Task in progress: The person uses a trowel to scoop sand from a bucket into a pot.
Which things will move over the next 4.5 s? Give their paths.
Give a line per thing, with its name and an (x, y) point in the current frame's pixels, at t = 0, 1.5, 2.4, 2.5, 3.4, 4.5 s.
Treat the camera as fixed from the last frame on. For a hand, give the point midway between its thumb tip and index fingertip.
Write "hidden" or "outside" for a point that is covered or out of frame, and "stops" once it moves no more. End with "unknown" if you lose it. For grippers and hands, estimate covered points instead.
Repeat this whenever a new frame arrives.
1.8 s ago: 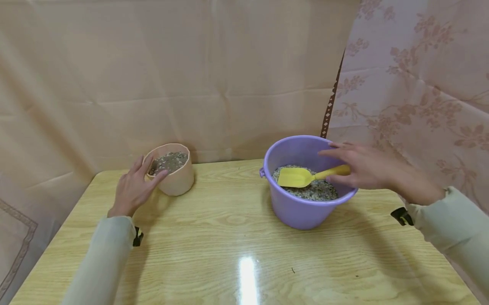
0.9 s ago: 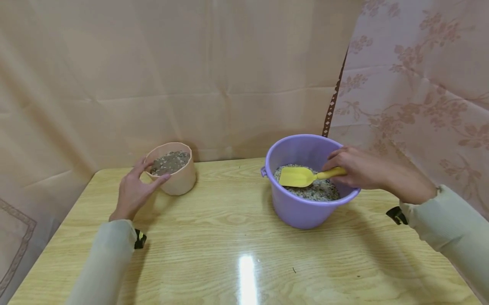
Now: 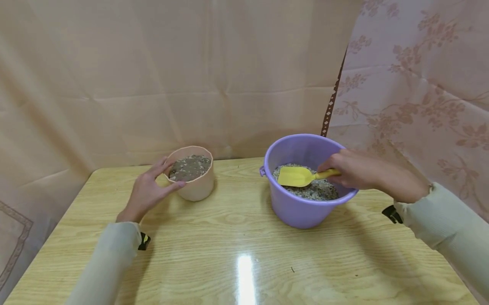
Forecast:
peach plastic flower pot: (191, 174) (212, 188) (224, 200) (225, 201) (228, 209) (229, 214)
yellow plastic trowel: (308, 176) (314, 176) (325, 176) (326, 176) (330, 177) (335, 177)
left hand: (180, 172) (200, 187) (210, 199) (211, 201) (213, 209) (255, 173)
right hand: (325, 182) (331, 182) (340, 178) (341, 179) (345, 179) (347, 178)

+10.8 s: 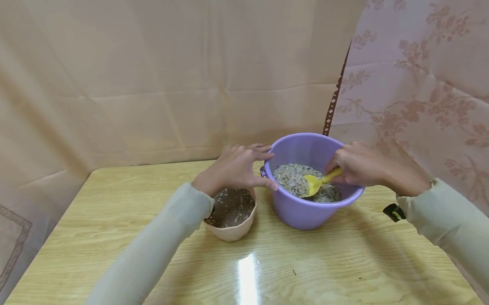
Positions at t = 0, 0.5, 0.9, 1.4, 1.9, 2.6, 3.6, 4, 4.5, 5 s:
yellow plastic trowel: (318, 182) (313, 182) (313, 180) (311, 179) (310, 176) (311, 172) (314, 168) (316, 166) stops
left hand: (278, 170) (277, 170) (277, 170) (277, 171) (276, 171) (277, 170) (277, 170) (276, 169) (268, 165) (243, 177)
right hand: (325, 183) (323, 180) (322, 179) (322, 178) (323, 176) (325, 172) (330, 168) (333, 165) stops

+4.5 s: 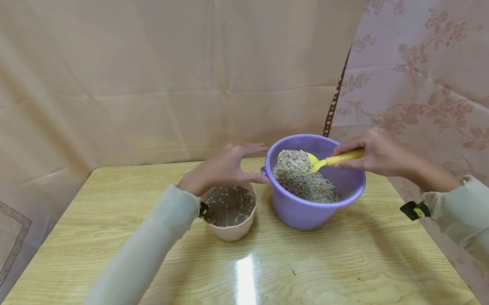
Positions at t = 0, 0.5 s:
left hand: (269, 165) (243, 177)

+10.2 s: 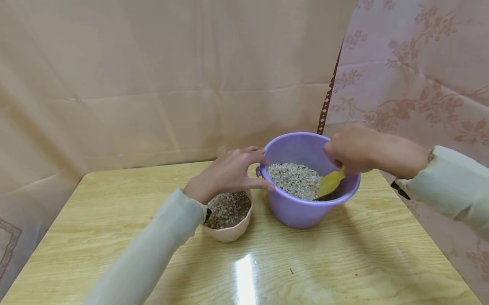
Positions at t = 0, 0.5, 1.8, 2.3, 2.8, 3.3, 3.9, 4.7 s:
yellow plastic trowel: (333, 180) (330, 183) (326, 185) (324, 185) (323, 185) (322, 185) (321, 185) (318, 184)
right hand: (343, 170) (340, 174) (338, 183) (334, 182) (333, 184) (331, 184) (330, 186) (325, 186)

